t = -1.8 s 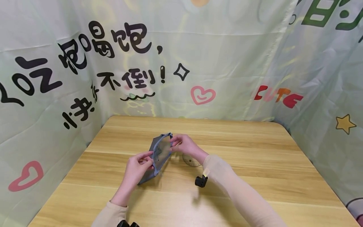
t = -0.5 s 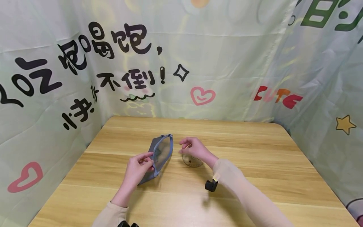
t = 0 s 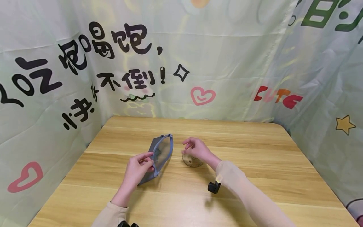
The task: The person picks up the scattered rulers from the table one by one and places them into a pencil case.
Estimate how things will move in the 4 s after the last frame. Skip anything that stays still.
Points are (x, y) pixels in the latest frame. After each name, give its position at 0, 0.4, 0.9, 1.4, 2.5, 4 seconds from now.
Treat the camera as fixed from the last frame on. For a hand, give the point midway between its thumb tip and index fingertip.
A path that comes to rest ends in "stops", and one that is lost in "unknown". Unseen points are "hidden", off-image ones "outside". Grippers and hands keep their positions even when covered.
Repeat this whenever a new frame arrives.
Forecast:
right hand: (186, 149) (188, 149) (189, 150) (191, 153) (193, 158) (193, 161)

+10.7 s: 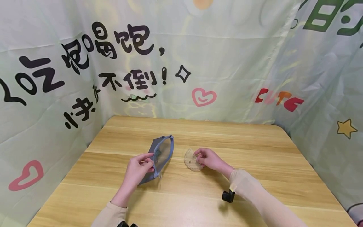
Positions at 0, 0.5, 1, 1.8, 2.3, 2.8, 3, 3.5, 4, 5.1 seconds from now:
clear plastic protractor: (192, 160) (192, 160) (191, 160) (186, 158) (183, 157) (179, 155) (177, 154) (171, 153) (168, 153) (165, 152)
right hand: (199, 159) (198, 158) (197, 158) (193, 155) (189, 153) (186, 152) (184, 151) (179, 150) (175, 149) (169, 149)

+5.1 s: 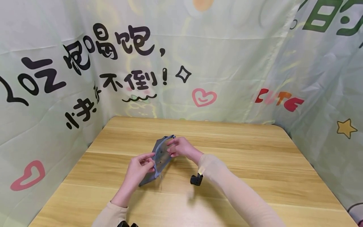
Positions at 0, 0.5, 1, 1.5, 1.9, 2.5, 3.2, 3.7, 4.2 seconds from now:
left hand: (158, 159) (157, 159) (158, 159) (159, 159) (160, 159) (165, 160) (168, 162) (172, 166) unknown
right hand: (169, 149) (169, 149) (170, 148) (172, 149) (175, 150) (184, 152) (198, 158) (202, 160) unknown

